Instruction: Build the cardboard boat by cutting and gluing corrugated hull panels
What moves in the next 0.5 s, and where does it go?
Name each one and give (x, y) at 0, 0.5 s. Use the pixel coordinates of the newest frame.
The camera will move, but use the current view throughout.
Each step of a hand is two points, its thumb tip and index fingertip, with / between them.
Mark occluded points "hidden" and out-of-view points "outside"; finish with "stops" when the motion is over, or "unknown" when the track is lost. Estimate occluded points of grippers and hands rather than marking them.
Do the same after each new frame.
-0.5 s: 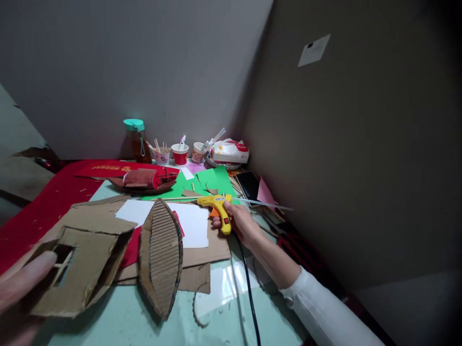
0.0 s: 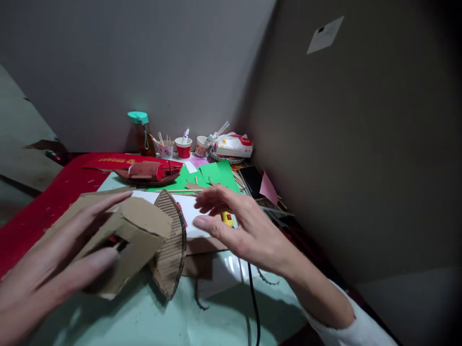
right hand: (193, 222)/(195, 210) (168, 254)/(182, 203)

